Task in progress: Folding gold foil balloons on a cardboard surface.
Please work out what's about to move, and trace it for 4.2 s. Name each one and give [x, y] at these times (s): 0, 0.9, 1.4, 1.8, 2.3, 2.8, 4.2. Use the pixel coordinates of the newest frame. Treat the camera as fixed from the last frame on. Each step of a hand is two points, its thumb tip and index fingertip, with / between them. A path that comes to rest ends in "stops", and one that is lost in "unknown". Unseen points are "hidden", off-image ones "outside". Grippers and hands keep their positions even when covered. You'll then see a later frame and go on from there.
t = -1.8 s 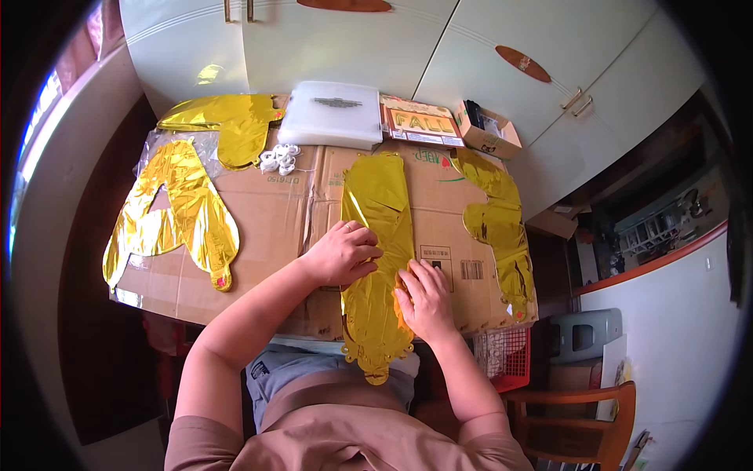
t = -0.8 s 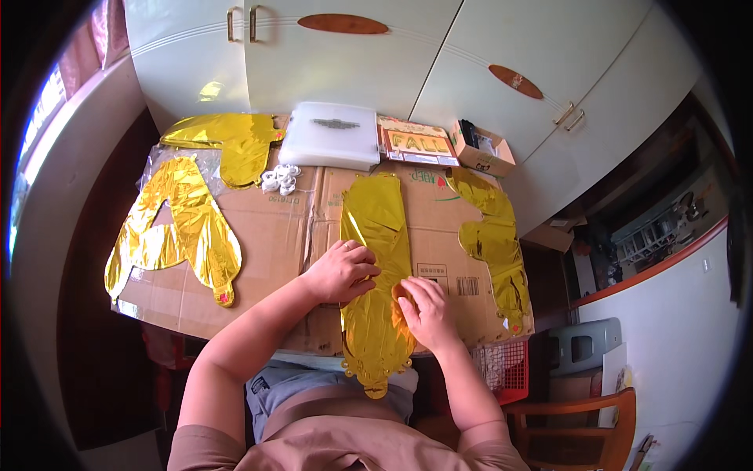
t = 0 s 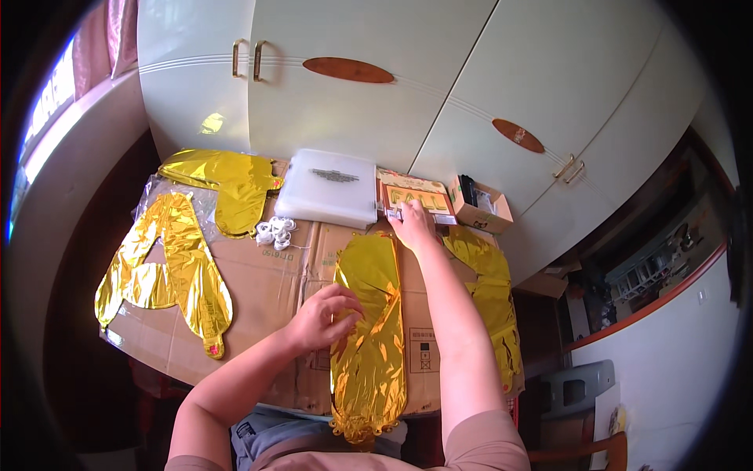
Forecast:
left hand: [357, 319]/[359, 310] [324, 256]/[338, 257] [321, 258]/[334, 257] [321, 258]/[335, 259] [322, 257]/[342, 263] [323, 262]/[336, 265] [166, 371]/[176, 374]
right hand: [391, 219]/[400, 207] [389, 211]/[388, 214] [380, 210]/[382, 210] [381, 213]/[381, 206] [335, 270]/[330, 262] [407, 222]/[408, 211] [436, 329]/[429, 318]

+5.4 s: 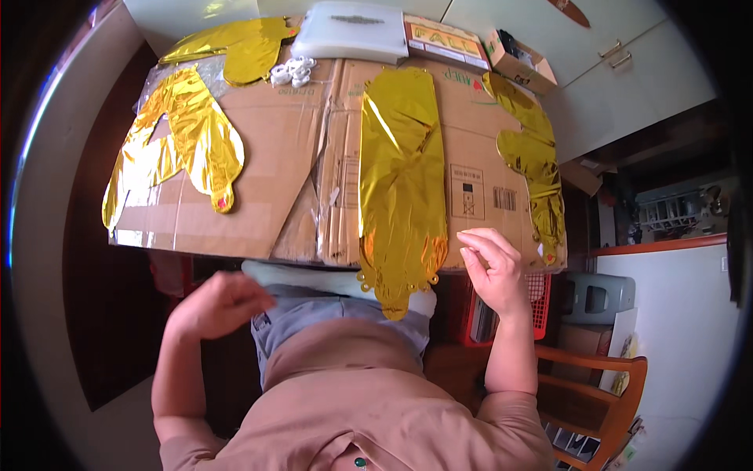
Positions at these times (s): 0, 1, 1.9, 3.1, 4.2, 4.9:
left hand: [266, 306]/[270, 303] [381, 196]/[395, 183] [391, 204]/[402, 195] [389, 200]/[402, 189] [418, 188]/[437, 177] [421, 187]/[446, 179]
right hand: [465, 249]/[463, 236] [413, 277]/[407, 265] [411, 273]/[407, 258] [411, 272]/[406, 255] [419, 279]/[415, 261] [435, 265]/[429, 238]

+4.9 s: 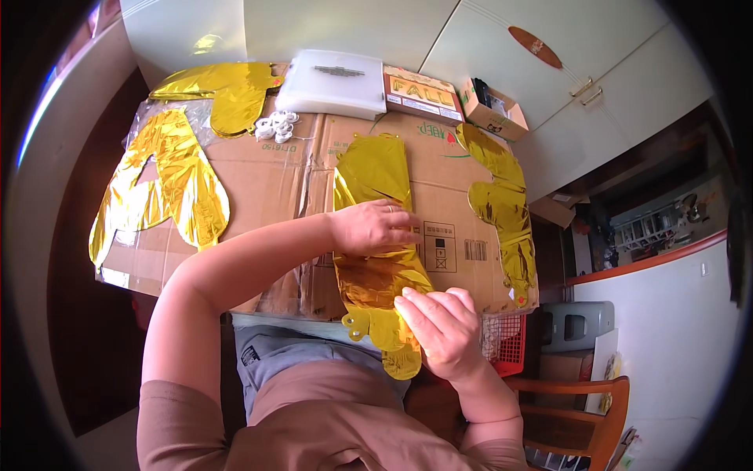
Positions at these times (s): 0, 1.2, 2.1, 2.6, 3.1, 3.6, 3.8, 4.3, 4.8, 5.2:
long folded gold foil balloon: [379, 245] [375, 277] [375, 276] [379, 237] [379, 221] [375, 223] stops
left hand: [395, 244]/[418, 236] [359, 286]/[385, 276] [360, 281]/[385, 276] [356, 256]/[380, 230] [359, 269]/[367, 243] [357, 262]/[362, 245] [353, 265]/[362, 246] [351, 262]/[355, 247] stops
right hand: [408, 322]/[402, 298] [392, 376]/[386, 358] [408, 352]/[401, 332] [417, 241]/[418, 234] [387, 192]/[389, 190] [378, 192]/[383, 192] [379, 192]/[382, 192] [394, 183]/[400, 163] [416, 268]/[415, 265] [417, 259]/[417, 255]

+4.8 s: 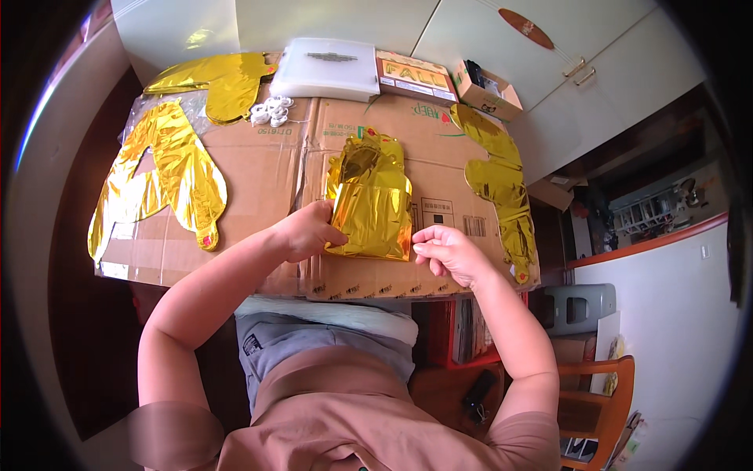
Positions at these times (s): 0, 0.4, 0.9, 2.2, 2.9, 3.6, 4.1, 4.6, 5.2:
left hand: [349, 240]/[350, 227] [347, 238]/[349, 227] [346, 239]/[352, 224] [336, 239]/[335, 198] [324, 250]/[321, 195] [315, 223]/[324, 209] [317, 243]/[313, 239] [323, 256]/[313, 257] [326, 261]/[312, 263]
right hand: [416, 245]/[414, 243] [417, 236]/[417, 233] [407, 252]/[405, 253] [404, 258]/[411, 265] stops

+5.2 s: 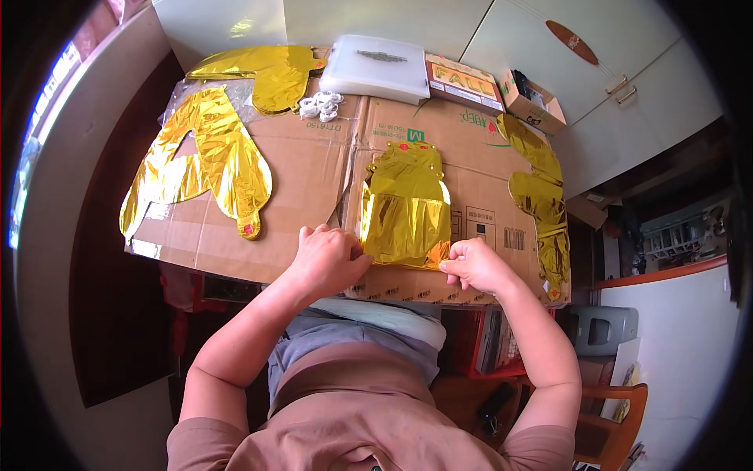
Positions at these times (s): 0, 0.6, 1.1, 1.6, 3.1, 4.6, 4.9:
left hand: [366, 260]/[351, 261] [362, 263]/[351, 262] [361, 257]/[350, 262] [372, 256]/[383, 240] [391, 252]/[397, 220] [373, 245]/[373, 197] [375, 255]/[376, 210]
right hand: [440, 263]/[449, 271] [439, 263]/[448, 270] [440, 261]/[446, 271] [438, 259]/[443, 271] [415, 249]/[426, 207] [391, 231]/[409, 190] [391, 231]/[410, 189]

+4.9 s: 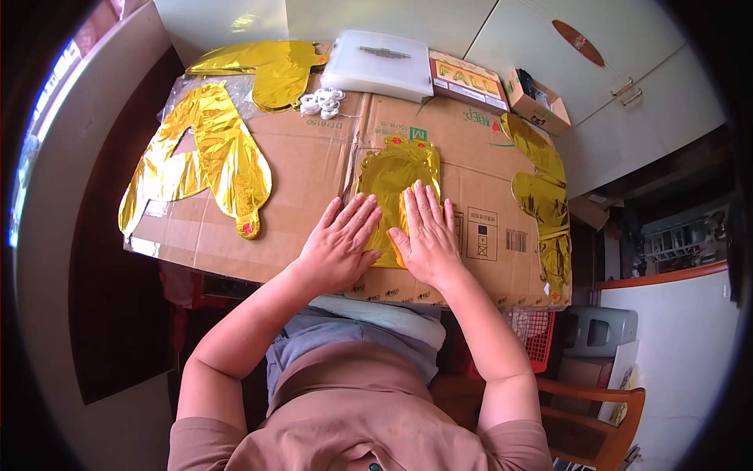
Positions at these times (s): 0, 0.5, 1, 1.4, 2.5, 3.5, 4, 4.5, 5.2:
right hand: [392, 230]/[411, 188] [408, 230]/[428, 189] unknown

